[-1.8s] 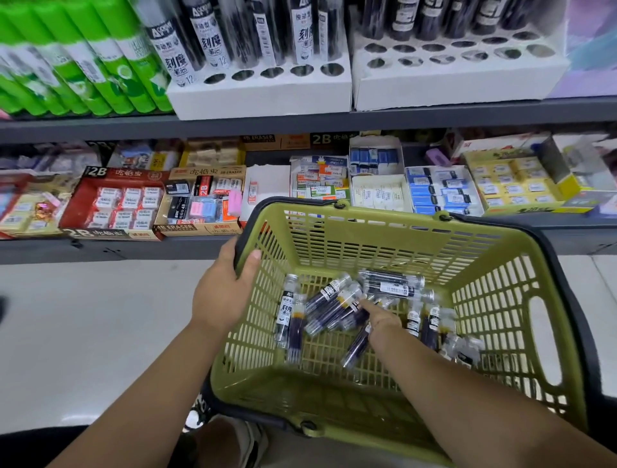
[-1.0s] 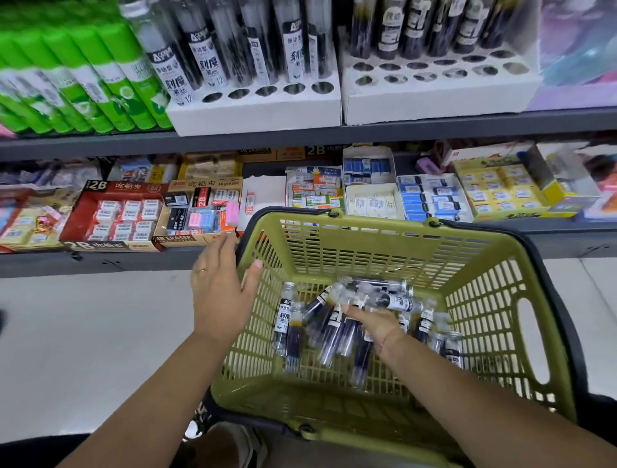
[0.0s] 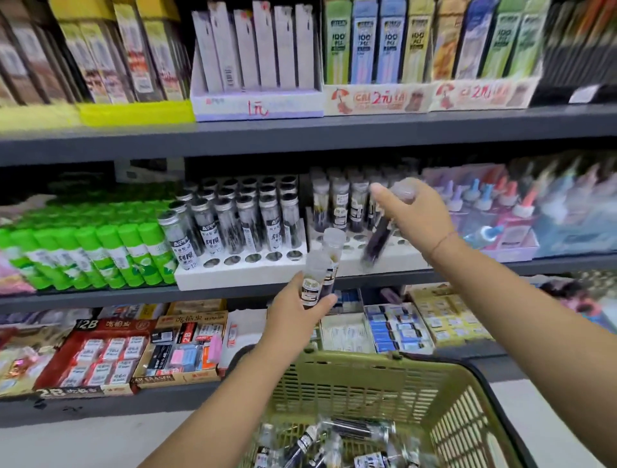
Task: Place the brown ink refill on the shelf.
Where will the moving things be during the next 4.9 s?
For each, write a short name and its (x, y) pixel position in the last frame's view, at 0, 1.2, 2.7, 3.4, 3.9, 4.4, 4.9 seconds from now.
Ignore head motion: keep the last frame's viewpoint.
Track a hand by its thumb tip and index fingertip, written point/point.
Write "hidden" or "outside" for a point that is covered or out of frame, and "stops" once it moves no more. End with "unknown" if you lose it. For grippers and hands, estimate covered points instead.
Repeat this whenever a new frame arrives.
brown ink refill tube: (384, 227) (322, 209) (323, 217) stops
brown ink refill tube: (331, 259) (318, 253) (344, 215) stops
brown ink refill tube: (312, 282) (304, 273) (306, 269) (334, 255) (380, 202) (365, 210) (363, 213)
left hand: (336, 292)/(327, 278) (333, 281)/(324, 274) (330, 280)/(325, 265) (356, 264)/(348, 249) (363, 284)/(349, 248) stops
right hand: (372, 185)/(395, 208) (320, 201)/(313, 184) (342, 201)/(345, 184) (327, 258)/(321, 234) (379, 183)/(394, 163) (359, 198)/(364, 175) (361, 207)/(364, 182)

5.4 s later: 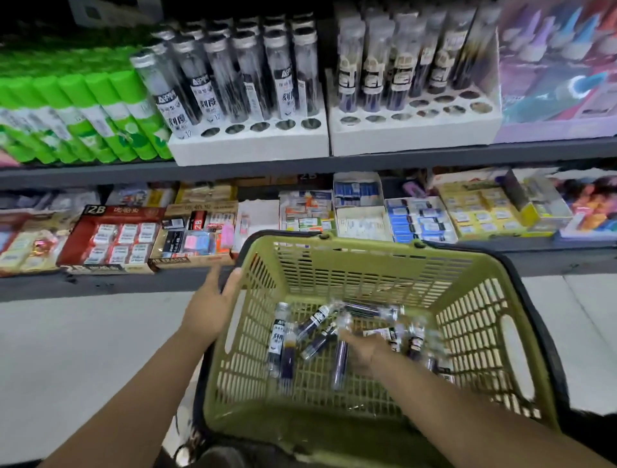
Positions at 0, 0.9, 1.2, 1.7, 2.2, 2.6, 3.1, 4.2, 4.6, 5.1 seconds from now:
brown ink refill tube: (340, 355) (319, 337) (322, 336) (351, 273) (480, 144) (481, 31) (450, 35) (440, 44) (457, 30) (457, 30)
brown ink refill tube: (322, 340) (315, 329) (316, 327) (334, 266) (391, 161) (401, 96) (396, 105) (394, 109) (397, 108) (505, 28)
brown ink refill tube: (315, 320) (310, 314) (309, 313) (315, 252) (374, 151) (388, 114) (383, 121) (379, 124) (379, 111) (395, 103)
left hand: (240, 269)/(219, 256) (234, 266)/(234, 263) (235, 265)/(235, 264) (337, 265)/(321, 244) (400, 183)/(393, 174) (415, 132)/(378, 114) (406, 137)/(371, 116) (402, 142)/(371, 121) (398, 147)/(384, 131) (417, 127)/(382, 113)
right hand: (331, 330)/(352, 341) (301, 313)/(305, 326) (301, 313)/(306, 323) (314, 262)/(326, 250) (448, 99)/(462, 122) (467, 12)/outside (446, 26)/outside (436, 45)/(447, 0) (445, 15)/outside (509, 1)/outside

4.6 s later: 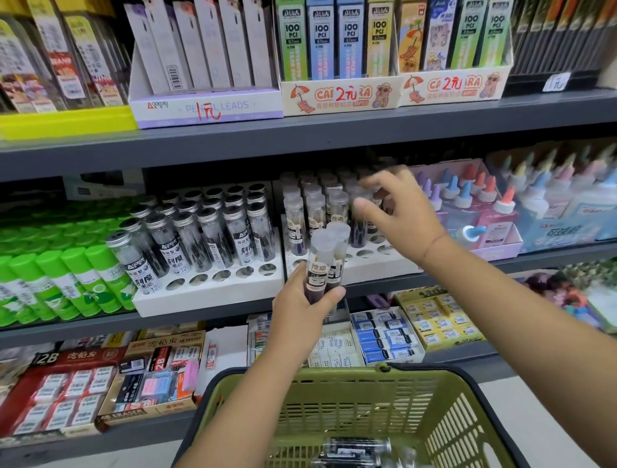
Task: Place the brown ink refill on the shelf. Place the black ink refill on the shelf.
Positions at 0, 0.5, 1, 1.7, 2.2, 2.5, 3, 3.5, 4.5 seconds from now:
brown ink refill tube: (336, 255) (398, 207) (379, 208) (379, 214) stops
brown ink refill tube: (319, 265) (329, 259) (328, 267) (323, 260) (371, 244) (422, 191) (400, 202) (401, 209) (401, 216)
left hand: (342, 288)/(329, 273) (352, 274)/(327, 258) (348, 280)/(323, 266) (344, 274)/(327, 263) (391, 263)/(374, 260) (381, 296)/(359, 250) (383, 298)/(359, 249) (384, 299)/(360, 251) (359, 329)/(339, 280)
right hand: (356, 199)/(357, 183) (396, 192)/(411, 161) (378, 197)/(381, 170) (380, 212)/(378, 185) (366, 238)/(363, 192) (421, 179)/(439, 160) (399, 189)/(406, 159) (406, 195)/(402, 176) (407, 216)/(409, 207)

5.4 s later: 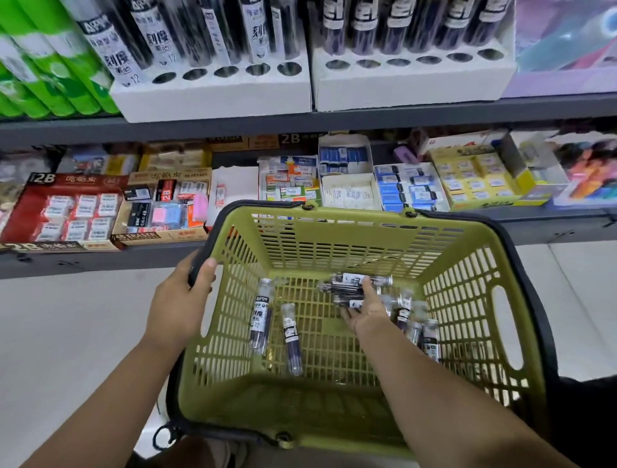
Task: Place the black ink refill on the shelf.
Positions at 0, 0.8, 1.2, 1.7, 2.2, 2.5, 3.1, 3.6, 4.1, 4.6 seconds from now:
black ink refill tube: (362, 303) (360, 296) (324, 261) (240, 88) outside outside (112, 5) (120, 13) stops
black ink refill tube: (349, 290) (350, 284) (300, 274) (178, 142) (86, 83) (88, 83) (92, 87) (69, 60) outside outside
black ink refill tube: (361, 280) (361, 273) (286, 248) (136, 109) (46, 67) (47, 69) (50, 70) (16, 31) (38, 42) (69, 61)
left hand: (209, 258)/(208, 249) (213, 257)/(213, 252) (296, 272)/(268, 224) (196, 148)/(188, 138) (102, 85)/(87, 73) (114, 91)/(96, 79) (114, 92)/(99, 80) (92, 60)/(78, 51) (87, 57)/(95, 57) (106, 76)/(108, 69)
right hand: (357, 275)/(354, 290) (353, 268)/(350, 275) (281, 268)/(285, 265) (168, 47)/(211, 52) outside outside outside outside outside outside

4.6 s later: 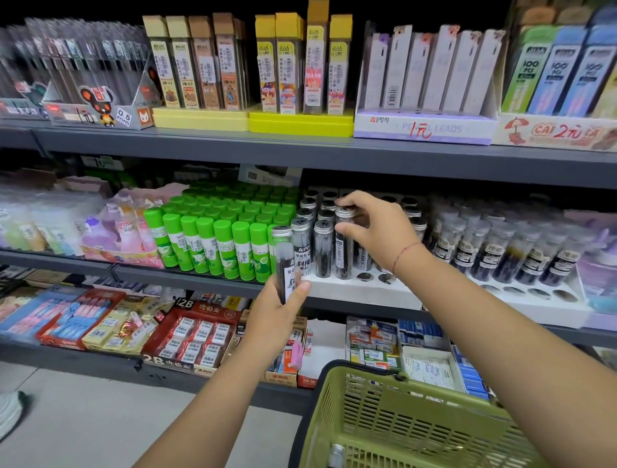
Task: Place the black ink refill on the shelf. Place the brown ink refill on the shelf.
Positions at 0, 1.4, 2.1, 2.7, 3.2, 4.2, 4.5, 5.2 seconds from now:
black ink refill tube: (285, 265) (338, 267) (370, 244) (369, 244) (366, 252) (360, 250) stops
left hand: (306, 278)/(300, 269) (353, 287)/(342, 286) (359, 316)/(337, 273) (363, 317)/(337, 275) (358, 320)/(337, 276) (338, 437)/(316, 390) stops
right hand: (336, 226)/(335, 206) (331, 263)/(333, 238) (367, 234)/(369, 204) (368, 230)/(371, 202) (366, 250)/(364, 220) outside outside outside

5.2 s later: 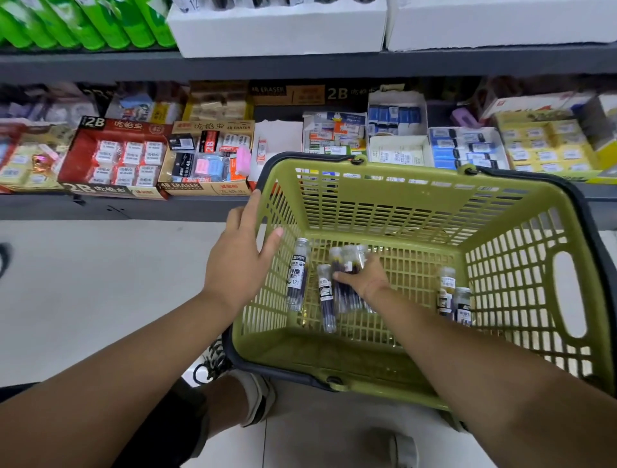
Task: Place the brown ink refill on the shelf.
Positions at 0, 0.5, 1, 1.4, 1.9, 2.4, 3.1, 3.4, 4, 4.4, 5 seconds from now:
brown ink refill tube: (364, 278) (352, 288) (344, 273) (384, 190) (562, 13) outside outside outside outside stops
brown ink refill tube: (351, 278) (338, 289) (329, 273) (359, 191) (455, 3) (413, 34) (426, 33) (427, 17) outside outside outside
brown ink refill tube: (339, 280) (325, 288) (315, 266) (335, 187) (412, 21) (395, 44) (398, 49) (393, 34) (394, 25) stops
left hand: (279, 224)/(256, 185) (279, 224)/(256, 184) (282, 224)/(256, 186) (376, 204)/(354, 169) (459, 62)/(444, 42) (419, 65)/outside (426, 76)/(405, 22) (427, 64)/(415, 32) (425, 47)/(402, 4) (421, 48)/(405, 2) (422, 46)/outside
right hand: (332, 274)/(364, 254) (321, 278)/(355, 267) (314, 262)/(340, 251) (344, 194)/(346, 170) outside/(533, 15) outside outside outside outside outside outside

